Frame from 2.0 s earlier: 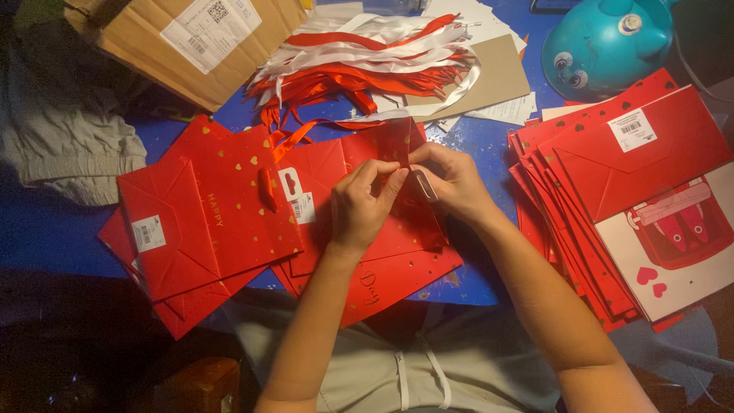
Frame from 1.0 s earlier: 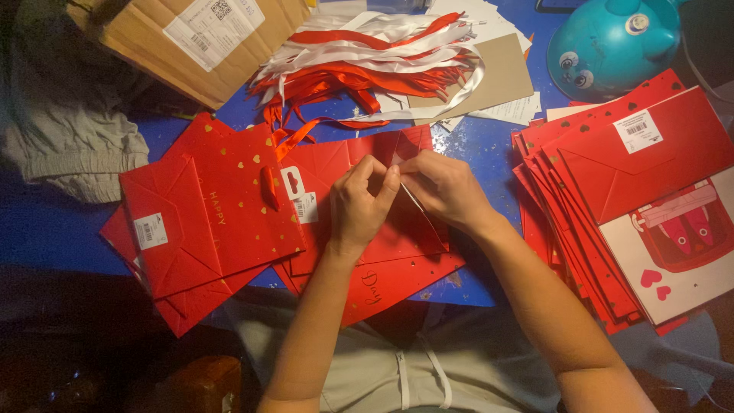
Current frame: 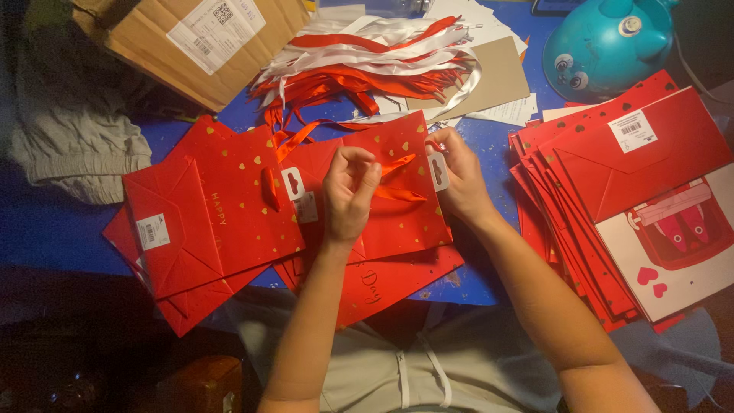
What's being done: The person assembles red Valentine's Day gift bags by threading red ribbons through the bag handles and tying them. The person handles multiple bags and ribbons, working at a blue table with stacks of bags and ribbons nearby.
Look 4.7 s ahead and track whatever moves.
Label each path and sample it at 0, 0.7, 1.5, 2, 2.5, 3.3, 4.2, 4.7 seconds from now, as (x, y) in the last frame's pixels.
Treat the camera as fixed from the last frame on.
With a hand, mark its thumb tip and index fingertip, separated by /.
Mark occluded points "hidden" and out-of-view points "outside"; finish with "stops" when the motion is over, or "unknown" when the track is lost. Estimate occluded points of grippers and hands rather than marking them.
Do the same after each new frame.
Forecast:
red Valentine's gift bag with gold hearts: (373, 195) (371, 197) (371, 198) (371, 198) (369, 189) (370, 178) (369, 189) (376, 246)
red satin ribbon: (392, 179) (395, 181) (400, 179) (440, 147) (454, 162) (434, 170) (408, 188) (385, 214)
left hand: (377, 164)/(372, 158) (390, 161)/(392, 156) (406, 178)/(402, 160) (435, 207)/(400, 147) (406, 183)/(393, 148) (373, 206)/(374, 168) (356, 222)/(360, 187) (333, 245)/(346, 209)
right hand: (425, 147)/(426, 149) (408, 167)/(408, 159) (414, 152)/(412, 149) (450, 130)/(448, 135) (449, 149)/(446, 147) (418, 213)/(418, 188) (406, 231)/(399, 214) (448, 274)/(439, 236)

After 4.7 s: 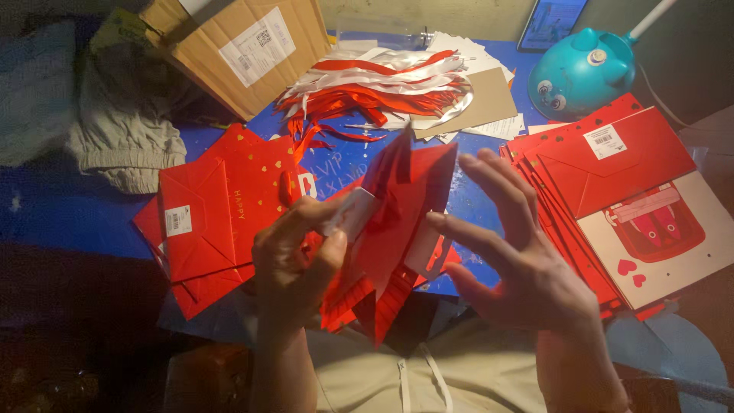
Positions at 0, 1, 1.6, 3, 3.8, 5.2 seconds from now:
red Valentine's gift bag with gold hearts: (378, 235) (370, 231) (371, 231) (365, 230) (360, 237) (363, 239)
red satin ribbon: hidden hidden hidden (464, 162) (450, 176) (463, 195)
left hand: (341, 234)/(354, 200) (454, 250)/(425, 210) (449, 266)/(428, 226) (426, 250)/(413, 251) (409, 262)/(394, 266) (394, 253)/(390, 242)
right hand: (443, 258)/(434, 219) (453, 208)/(455, 185) (405, 133)/(405, 128) (479, 200)/(481, 192) (444, 231)/(439, 220) (433, 265)/(431, 251)

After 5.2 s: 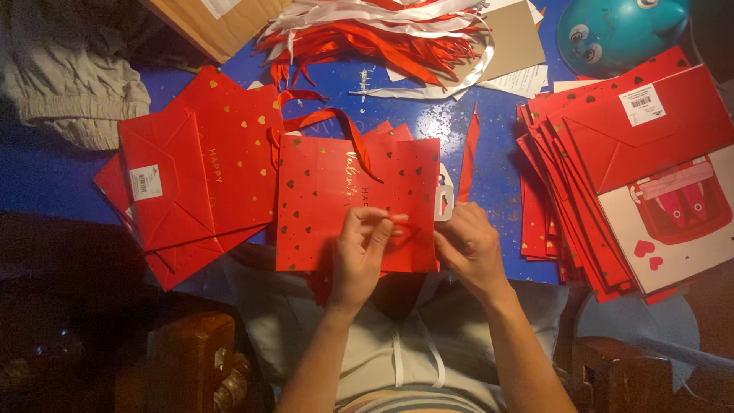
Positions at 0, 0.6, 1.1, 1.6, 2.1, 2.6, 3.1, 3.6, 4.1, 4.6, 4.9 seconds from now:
red satin ribbon: (469, 161) (463, 171) (399, 243) (405, 243) (403, 249) (399, 235) (393, 244) (362, 238) (345, 258) (410, 229) (409, 230)
left hand: (391, 221)/(386, 208) (407, 236)/(411, 233) (364, 226)/(378, 227) (414, 245)/(418, 223) (410, 242)/(405, 223) (406, 239)/(401, 227) (399, 244)/(398, 240) (307, 234)/(323, 235) (155, 313)/(229, 304) (401, 201)/(396, 205) (406, 195)/(397, 197)
right hand: (431, 234)/(430, 219) (432, 239)/(429, 219) (433, 242)/(427, 225) (429, 243)/(426, 227) (432, 243)/(427, 226) (431, 243)/(426, 226) (432, 246)/(428, 227) (430, 243)/(426, 224) (438, 231)/(446, 200) (432, 227)/(445, 191) (431, 231)/(436, 192)

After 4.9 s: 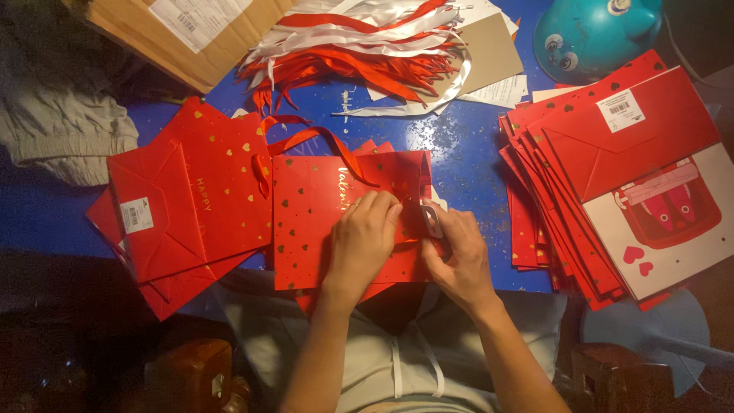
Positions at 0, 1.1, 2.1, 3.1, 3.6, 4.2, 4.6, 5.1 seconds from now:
red Valentine's gift bag with gold hearts: (352, 220) (353, 233) stops
red satin ribbon: (404, 241) (400, 258) (390, 272) (414, 232) (420, 228) (452, 228) (447, 250) (450, 250)
left hand: (398, 206)/(390, 209) (409, 222)/(403, 218) (407, 231)/(405, 223) (407, 231)/(405, 227) (403, 230)/(404, 223) (401, 229)/(402, 219) (396, 236)/(398, 218) (408, 234)/(403, 216)
right hand: (426, 241)/(427, 201) (431, 229)/(429, 209) (433, 229)/(431, 208) (428, 235)/(430, 215) (446, 226)/(449, 210) (446, 220)/(448, 207) (424, 233)/(424, 222) (425, 236)/(432, 213)

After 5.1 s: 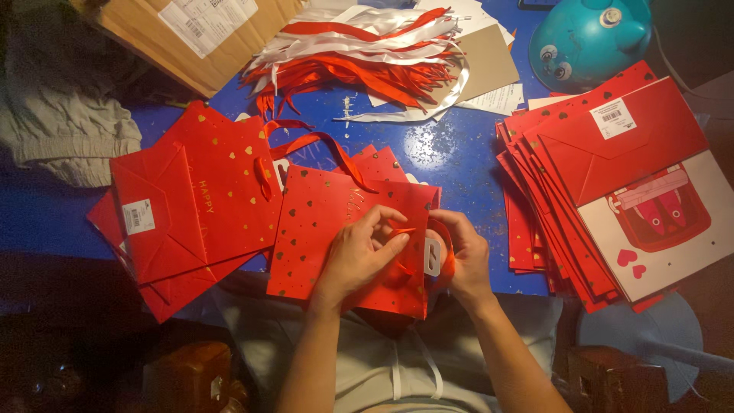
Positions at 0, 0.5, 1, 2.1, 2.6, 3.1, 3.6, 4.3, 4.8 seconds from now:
red Valentine's gift bag with gold hearts: (353, 241) (353, 241) (351, 240) (388, 261) (378, 255) (194, 267) (206, 213) stops
red Valentine's gift bag with gold hearts: (377, 164) (377, 164) (377, 164) (377, 164) (377, 164) (377, 164) (368, 219) (373, 225) (365, 227)
red satin ribbon: (447, 255) (466, 258) (461, 259) (442, 245) (420, 263) (342, 226) (263, 189) stops
red satin ribbon: hidden hidden hidden hidden hidden hidden hidden (418, 87) (536, 170)
left hand: (406, 238)/(402, 220) (418, 259)/(406, 223) (419, 263)/(412, 221) (415, 296)/(415, 245) (390, 278)/(382, 233) (199, 339)/(130, 306) (405, 233)/(389, 201) (454, 255)/(438, 221) (428, 300)/(426, 277)
right hand: (423, 241)/(430, 218) (453, 225)/(455, 222) (438, 234)/(441, 226) (463, 238)/(458, 224) (451, 235)/(434, 214) (472, 212)/(462, 206) (427, 175)/(423, 165) (440, 92)/(446, 90) (639, 224)/(640, 206)

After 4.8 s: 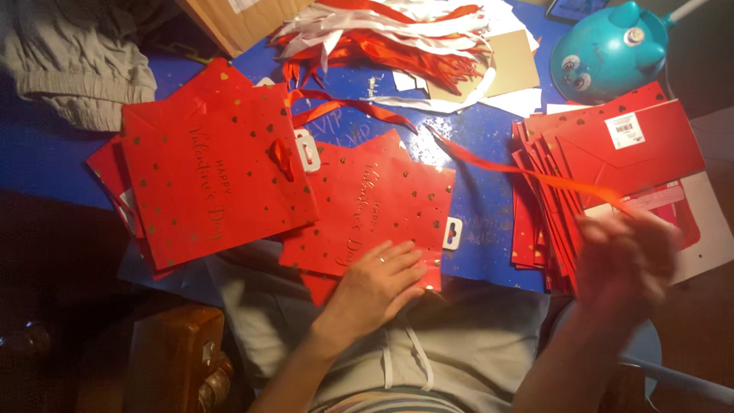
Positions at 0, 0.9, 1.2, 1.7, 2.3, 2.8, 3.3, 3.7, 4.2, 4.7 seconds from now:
red satin ribbon: (539, 178) (530, 261) (524, 278) (520, 283) (515, 270) (505, 273) (410, 266) (396, 250) (393, 263) (401, 266)
left hand: (421, 292)/(422, 270) (414, 249)/(408, 227) (408, 250)/(408, 233) (407, 252)/(406, 244) (414, 252)/(418, 239) (402, 236)/(397, 236) (403, 257)/(415, 238) (398, 232)/(397, 236) (408, 243)/(400, 244) (409, 255)/(405, 246)
right hand: (629, 238)/(632, 222) (445, 258)/(448, 252) (424, 256)/(425, 250) (424, 254)/(428, 243) (433, 259)/(430, 240) (431, 260)/(427, 243) stops

